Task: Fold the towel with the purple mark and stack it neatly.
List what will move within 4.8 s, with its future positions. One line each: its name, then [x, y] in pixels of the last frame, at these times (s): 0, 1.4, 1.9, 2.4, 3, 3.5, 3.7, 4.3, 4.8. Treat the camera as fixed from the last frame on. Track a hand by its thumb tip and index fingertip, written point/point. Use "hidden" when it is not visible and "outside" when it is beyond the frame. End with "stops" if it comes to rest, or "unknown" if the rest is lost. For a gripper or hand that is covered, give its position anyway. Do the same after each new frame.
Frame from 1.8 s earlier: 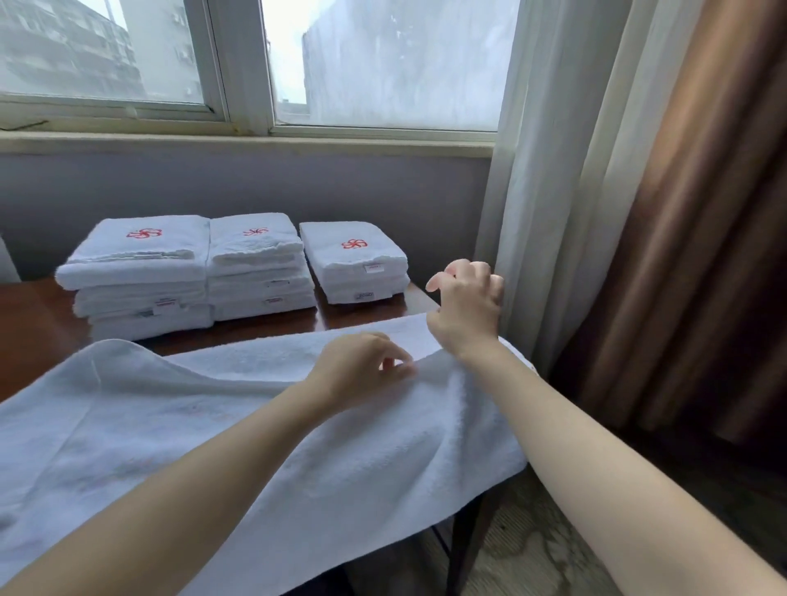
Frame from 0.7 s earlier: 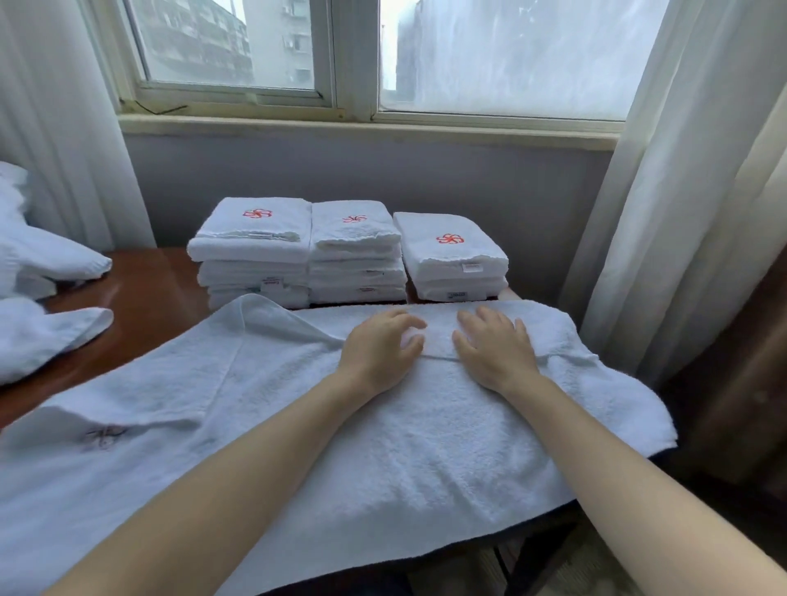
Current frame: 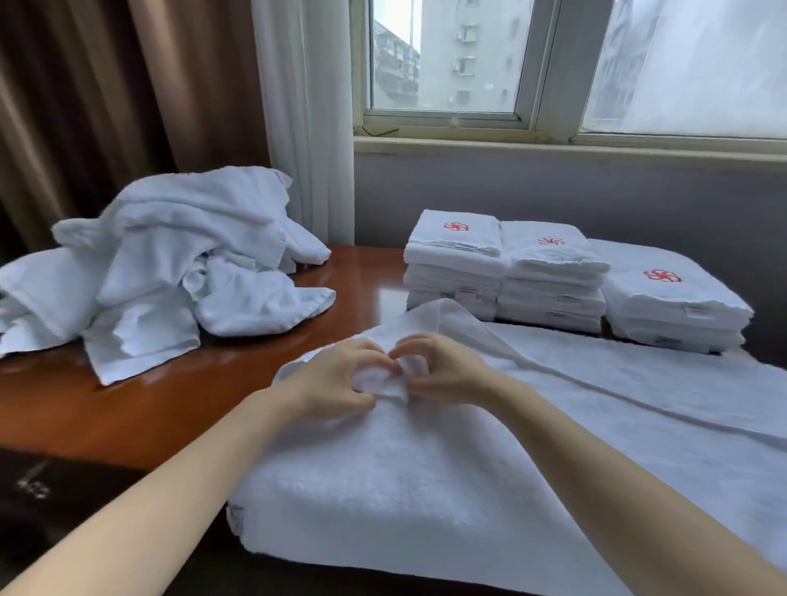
white towel with red flower logo: [504, 449] [500, 451] [520, 459] [513, 447] [509, 448] [511, 449] [516, 450] [523, 459] [540, 449]
left hand: [366, 397]/[399, 374] [267, 321]/[288, 329] [408, 344]/[412, 347] [492, 362]/[489, 355] [481, 355]/[492, 365] [491, 364]/[488, 361] [509, 373]/[494, 373] [629, 414]/[641, 402] [651, 399]/[677, 385]
right hand: [409, 381]/[388, 361] [356, 359]/[351, 357] [424, 408]/[416, 371] [570, 382]/[554, 374] [578, 368]/[564, 378] [588, 366]/[572, 371] [605, 363]/[599, 371] [684, 430]/[673, 377] [784, 438]/[763, 414]

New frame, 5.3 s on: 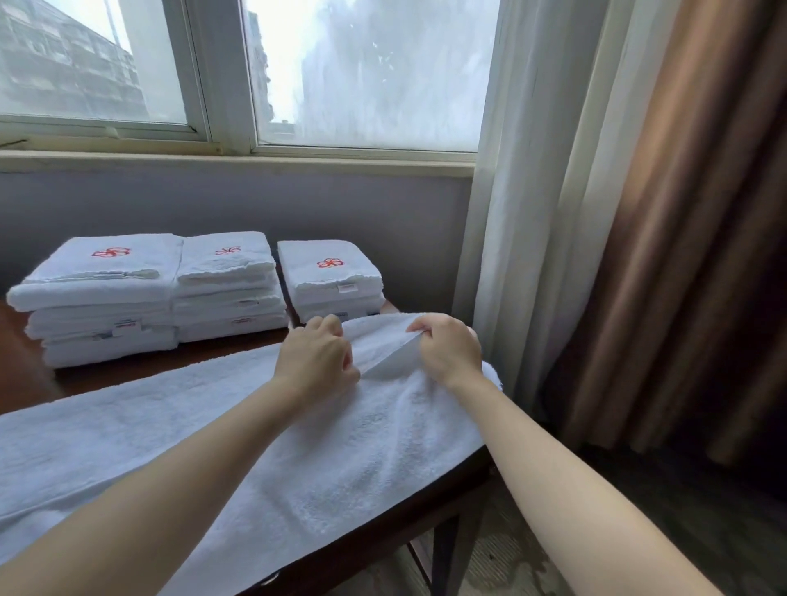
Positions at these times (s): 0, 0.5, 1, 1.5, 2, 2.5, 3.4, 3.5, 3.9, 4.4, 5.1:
white towel with red flower logo: [271, 455] [285, 455] [261, 455] [239, 452] [244, 424] [234, 431] [207, 460] [194, 470] [113, 531] [73, 543] [140, 426]
left hand: [354, 361]/[346, 362] [381, 346]/[387, 341] [361, 365]/[356, 334] [382, 373]/[389, 360] [425, 359]/[421, 364] [410, 379]/[424, 357] [389, 405]/[397, 396] [378, 434]/[370, 431] [303, 593]/[290, 541] [292, 493]/[285, 498] [228, 338]/[230, 346]
right hand: [436, 332]/[409, 328] [454, 322]/[445, 340] [376, 359]/[369, 342] [422, 355]/[428, 337] [432, 342]/[430, 328] [462, 358]/[454, 333] [422, 379]/[406, 371] [400, 394]/[389, 390] [349, 469]/[345, 469] [368, 490]/[349, 458] [386, 313]/[376, 322]

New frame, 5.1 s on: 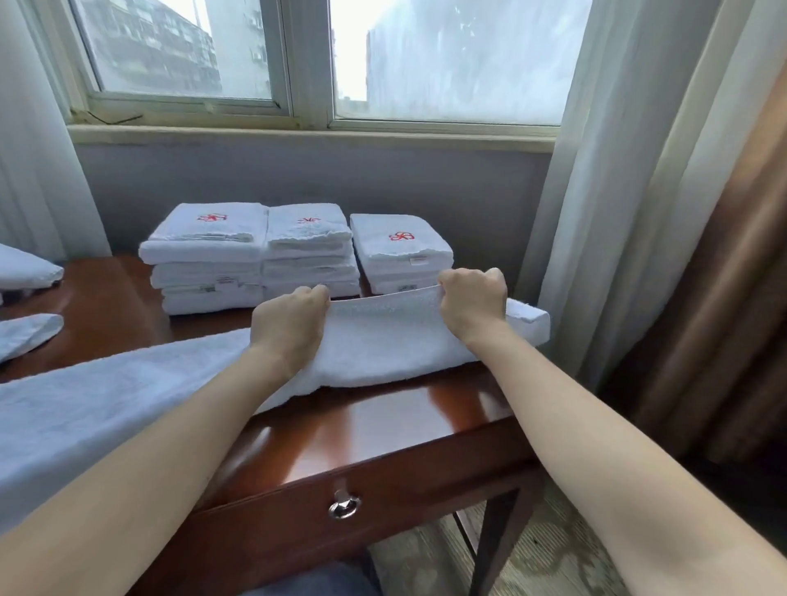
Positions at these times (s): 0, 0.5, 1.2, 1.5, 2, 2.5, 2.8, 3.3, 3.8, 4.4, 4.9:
white towel with red flower logo: [240, 369] [257, 368] [265, 368] [268, 374] [262, 373] [270, 362] [261, 365] [260, 368] [269, 373] [258, 375] [257, 374]
left hand: [313, 300]/[314, 307] [330, 325]/[327, 322] [273, 351]/[271, 322] [157, 418]/[137, 387] outside outside outside outside [179, 353]/[180, 339] [235, 345]/[230, 329] [433, 334]/[424, 313]
right hand: [459, 288]/[449, 296] [425, 302]/[410, 296] [298, 332]/[285, 320] [206, 379]/[175, 369] [116, 392]/[102, 388] [132, 353]/[125, 359] [96, 372]/[111, 367] [77, 393]/[100, 367] [224, 345]/[230, 341] [275, 344]/[287, 317] [448, 326]/[450, 317]

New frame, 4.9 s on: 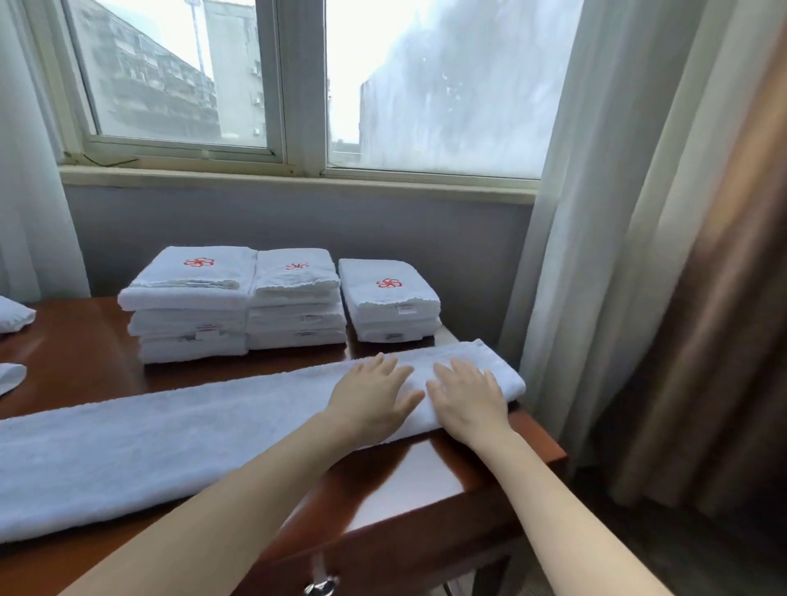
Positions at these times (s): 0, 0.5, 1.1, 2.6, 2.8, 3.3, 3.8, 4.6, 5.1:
white towel with red flower logo: [234, 430] [272, 423] [235, 430] [110, 462] [109, 460] [169, 444] [172, 445] [241, 416] [284, 414]
left hand: [419, 388]/[410, 364] [448, 393]/[448, 369] [382, 287]/[419, 310] [237, 401]/[231, 371] [210, 409]/[214, 379] outside outside [249, 296]/[240, 300] [302, 322]/[326, 337]
right hand: [435, 378]/[437, 367] [482, 378]/[490, 353] [391, 310]/[406, 277] [261, 396]/[271, 368] [254, 394]/[268, 370] outside outside [265, 276]/[229, 300] [324, 366]/[324, 355]

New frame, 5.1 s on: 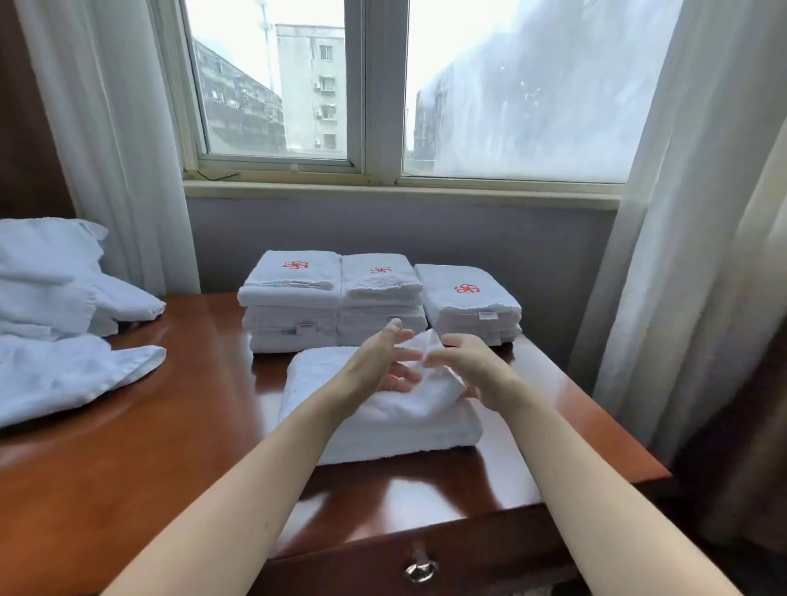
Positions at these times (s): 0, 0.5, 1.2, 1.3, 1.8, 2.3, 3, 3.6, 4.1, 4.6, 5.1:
white towel with red flower logo: [381, 406] [397, 405] [377, 415] [377, 418] [403, 455] [396, 451] [368, 453] [408, 369] [479, 246] [468, 254] [450, 266]
left hand: [399, 321]/[418, 337] [385, 368]/[388, 361] [388, 383]/[371, 363] [390, 384]/[368, 366] [405, 435]/[407, 381] [374, 401]/[364, 350] [318, 446]/[329, 385] [339, 378]/[350, 299] [424, 266]/[429, 216] [432, 271]/[440, 248] [433, 274]/[438, 261]
right hand: [419, 364]/[416, 354] [429, 364]/[418, 333] [437, 355]/[429, 350] [442, 354]/[437, 348] [423, 380]/[404, 351] [415, 424]/[419, 396] [419, 442]/[405, 371] [465, 385]/[454, 299] [513, 266]/[506, 219] [502, 275]/[483, 256] [480, 262]/[470, 246]

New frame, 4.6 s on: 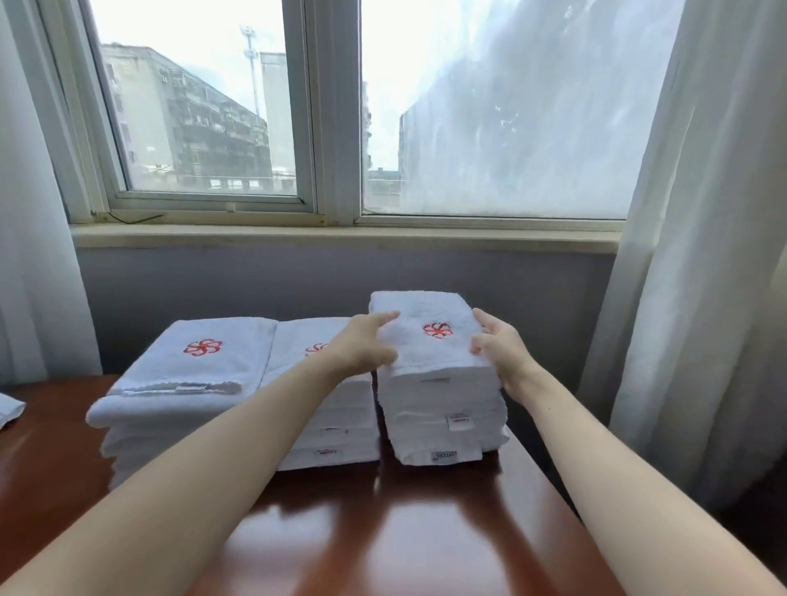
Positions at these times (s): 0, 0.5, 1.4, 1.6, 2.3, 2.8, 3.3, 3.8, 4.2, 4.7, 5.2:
white towel with red flower logo: [430, 342] [402, 370] stops
left hand: [385, 357]/[399, 319] [383, 368]/[392, 345] outside outside outside outside outside outside [172, 584]/[202, 557] [253, 552]/[246, 553] [237, 518]/[246, 504]
right hand: [480, 357]/[454, 331] [448, 348]/[436, 321] outside outside outside outside [161, 582]/[109, 590] [374, 582]/[361, 579] outside/[274, 525] [320, 531]/[329, 515] [429, 479]/[429, 483]

